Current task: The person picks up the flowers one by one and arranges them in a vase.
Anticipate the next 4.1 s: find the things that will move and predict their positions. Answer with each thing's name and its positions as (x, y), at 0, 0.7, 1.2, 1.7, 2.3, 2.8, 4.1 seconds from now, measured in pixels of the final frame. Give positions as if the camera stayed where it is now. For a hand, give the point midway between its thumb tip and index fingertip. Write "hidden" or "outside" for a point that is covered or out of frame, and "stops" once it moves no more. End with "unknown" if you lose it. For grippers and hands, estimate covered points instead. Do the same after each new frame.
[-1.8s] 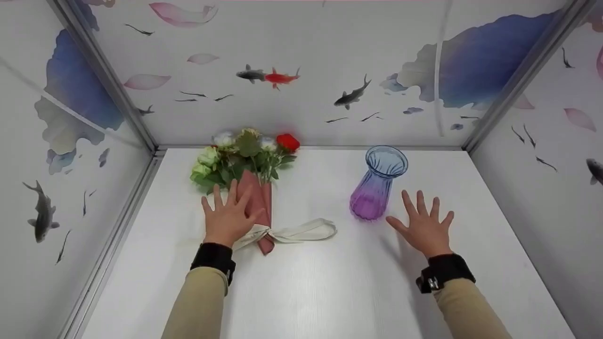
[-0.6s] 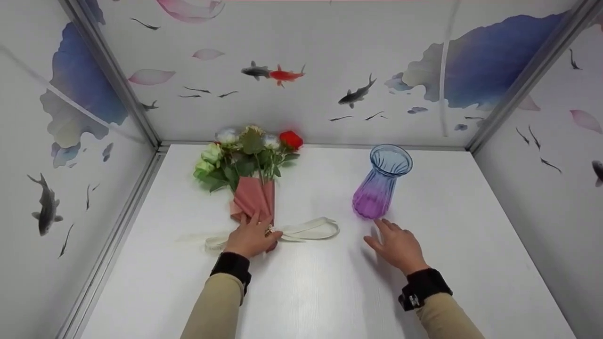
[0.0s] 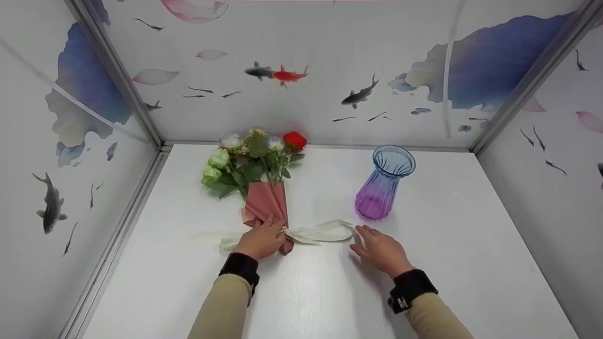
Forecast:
flower bouquet wrapped in pink paper: (260, 184) (266, 185) (270, 185) (273, 186) (276, 186) stops
cream printed ribbon: (286, 233) (293, 233) (301, 232) (308, 231) (310, 230) stops
left hand: (289, 227) (292, 229) (298, 230) (300, 231) (304, 230) (307, 230) (288, 232)
right hand: (358, 237) (348, 239) (339, 240) (331, 245) (325, 244) stops

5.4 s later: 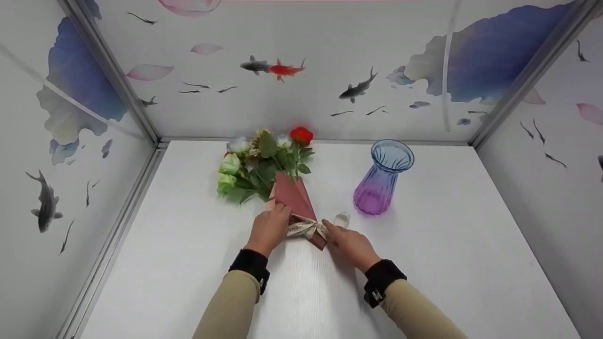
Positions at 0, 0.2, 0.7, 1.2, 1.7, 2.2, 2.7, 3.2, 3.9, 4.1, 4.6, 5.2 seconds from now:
right hand: (331, 233) (340, 234) (350, 229) (365, 219) (340, 235) (335, 239) (336, 238) (333, 231) (339, 231) (339, 231) (343, 232) (345, 232)

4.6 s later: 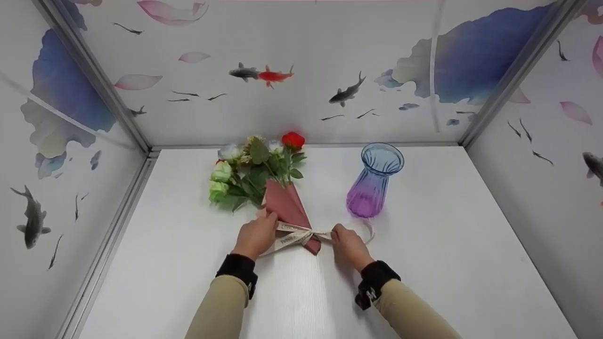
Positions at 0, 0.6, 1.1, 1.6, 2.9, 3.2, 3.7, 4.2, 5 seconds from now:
cream printed ribbon: (311, 233) (312, 232) (315, 231) (318, 232) (322, 231) (323, 231) stops
left hand: (281, 226) (276, 225) (272, 226) (269, 226) (261, 228) (258, 228) (254, 227) (250, 227) (237, 231)
right hand: (337, 236) (339, 236) (342, 235) (346, 236) (350, 235) (351, 235) (353, 235) stops

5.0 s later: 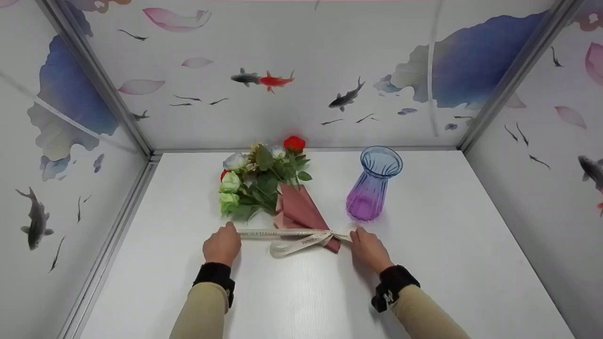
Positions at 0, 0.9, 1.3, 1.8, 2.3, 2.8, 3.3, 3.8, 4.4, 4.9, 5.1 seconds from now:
left hand: (240, 234) (221, 242) (214, 243) (209, 244) (208, 241) (244, 221) (299, 232) (306, 238) (287, 231) (272, 225) (263, 226)
right hand: (358, 237) (362, 238) (363, 237) (366, 237) (366, 237) (365, 237) (358, 237) (352, 241) (359, 237) (364, 234) (369, 232)

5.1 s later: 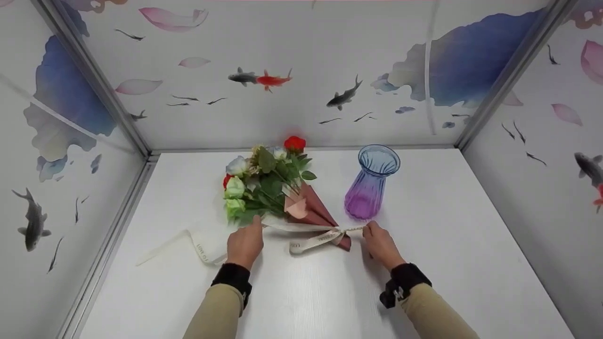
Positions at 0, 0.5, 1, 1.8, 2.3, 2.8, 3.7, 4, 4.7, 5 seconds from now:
flower bouquet wrapped in pink paper: (286, 193) (286, 194) (285, 194) (282, 194) (279, 194) (277, 194) stops
cream printed ribbon: (336, 233) (335, 232) (332, 233) (327, 235) (322, 237) (318, 239) (312, 245) stops
left hand: (262, 226) (252, 226) (246, 225) (241, 227) (236, 227) (232, 229) (222, 234) (222, 237) (261, 222) (279, 225)
right hand: (368, 231) (381, 230) (392, 230) (409, 231) (418, 231) (429, 231) unknown

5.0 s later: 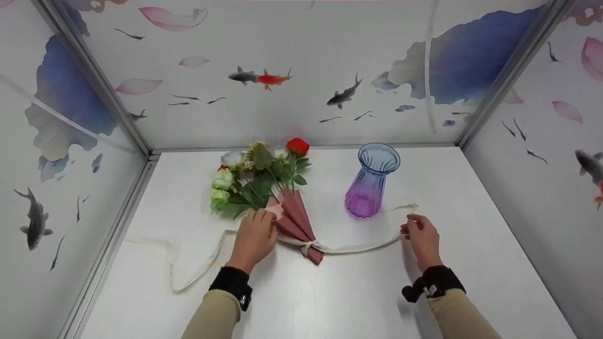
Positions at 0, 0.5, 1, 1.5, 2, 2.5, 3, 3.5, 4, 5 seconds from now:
left hand: (279, 223) (302, 228) (309, 233) (305, 240) stops
right hand: (411, 218) (373, 221) (344, 230) (325, 237) (318, 243) (318, 252) (323, 252) (340, 236) (351, 225) (362, 227)

